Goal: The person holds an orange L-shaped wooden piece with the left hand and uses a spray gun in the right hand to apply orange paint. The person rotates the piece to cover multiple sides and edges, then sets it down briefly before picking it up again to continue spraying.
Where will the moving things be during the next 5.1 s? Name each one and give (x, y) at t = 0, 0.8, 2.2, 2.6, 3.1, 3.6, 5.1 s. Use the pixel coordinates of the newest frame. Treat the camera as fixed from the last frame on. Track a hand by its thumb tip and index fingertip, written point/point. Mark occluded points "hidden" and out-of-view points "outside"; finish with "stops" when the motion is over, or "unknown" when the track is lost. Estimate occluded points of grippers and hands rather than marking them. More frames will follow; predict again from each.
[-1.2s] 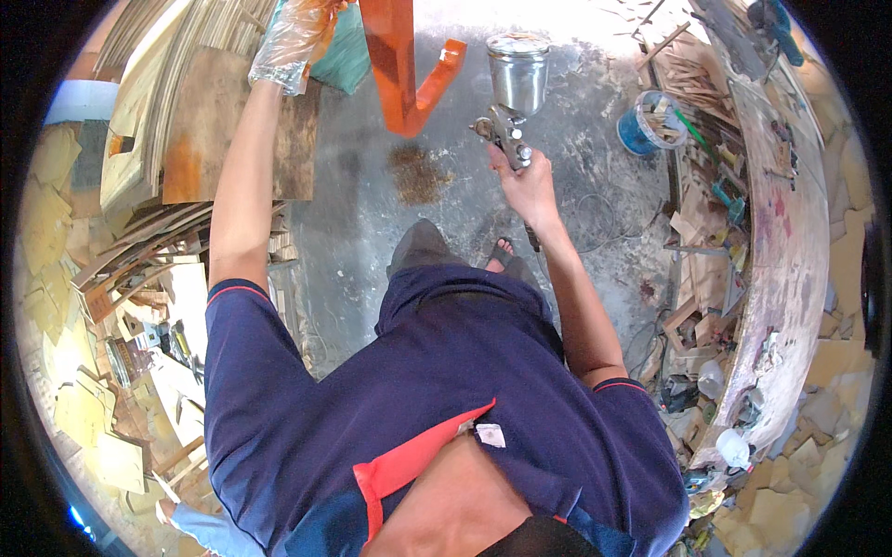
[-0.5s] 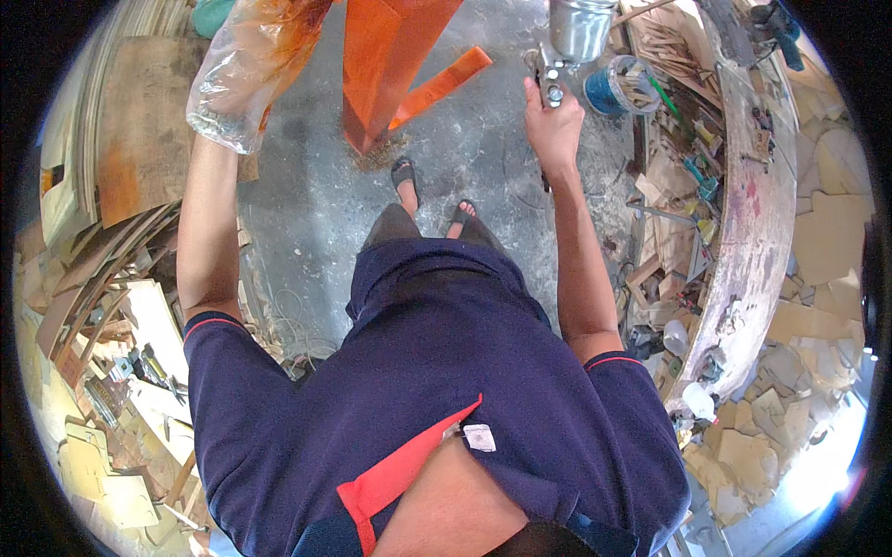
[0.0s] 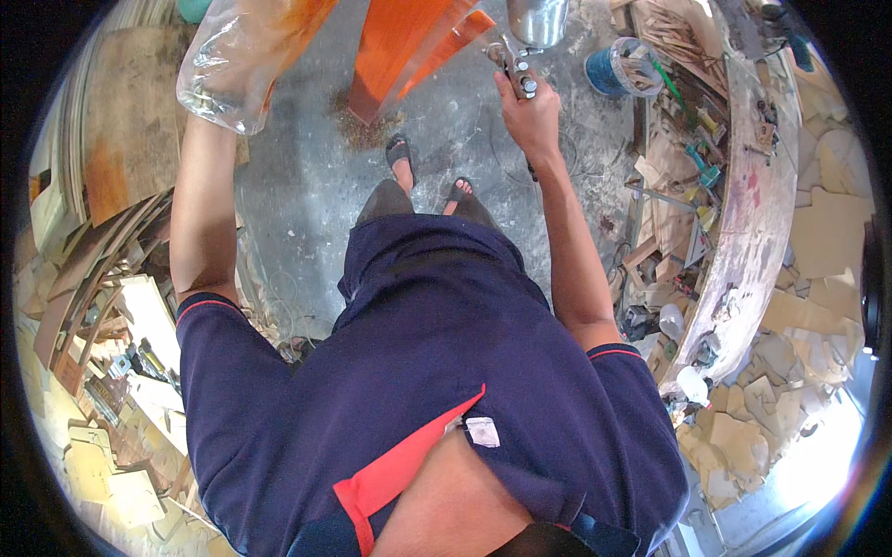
orange L-shaped wooden piece: (393, 53) (397, 48) (330, 51) (272, 46) (312, 17) outside (471, 8)
metal spray gun with paint cup: (525, 50) (527, 32) (576, 42) (559, 45) (540, 73) (581, 109) (491, 195)
right hand: (496, 77)/(509, 84) (503, 37)/(516, 43) (544, 47)/(554, 65) (536, 49)/(541, 64) (520, 106)/(515, 116) (564, 135)/(552, 143) (445, 199)/(453, 194)

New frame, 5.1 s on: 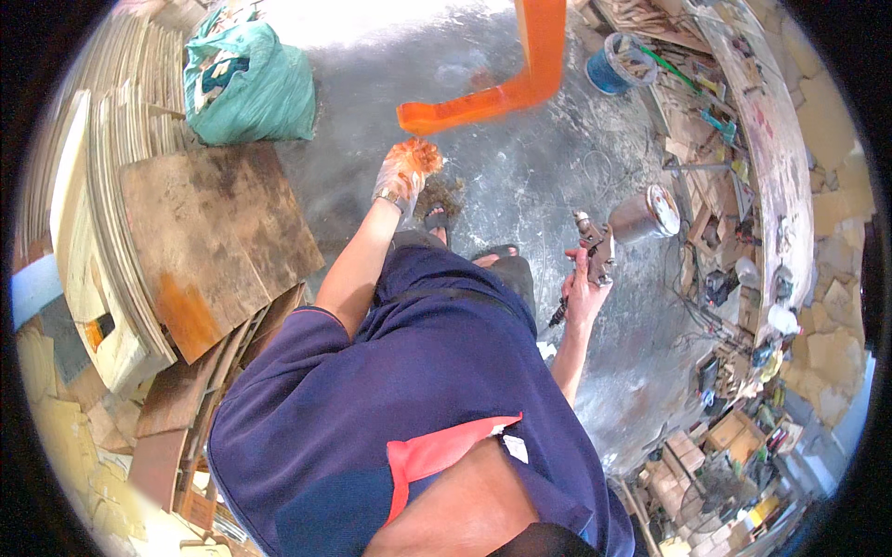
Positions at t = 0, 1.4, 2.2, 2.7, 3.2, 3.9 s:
orange L-shaped wooden piece: (537, 77) (478, 131) (450, 117) (439, 131) (422, 138) (438, 132)
metal spray gun with paint cup: (613, 234) (577, 206) (492, 199) (477, 196) (463, 190) (477, 192)
right hand: (582, 249)/(581, 243) (551, 206)/(554, 202) (471, 225)/(474, 220) (452, 226)/(458, 216) (440, 224)/(446, 215) (454, 216)/(460, 208)

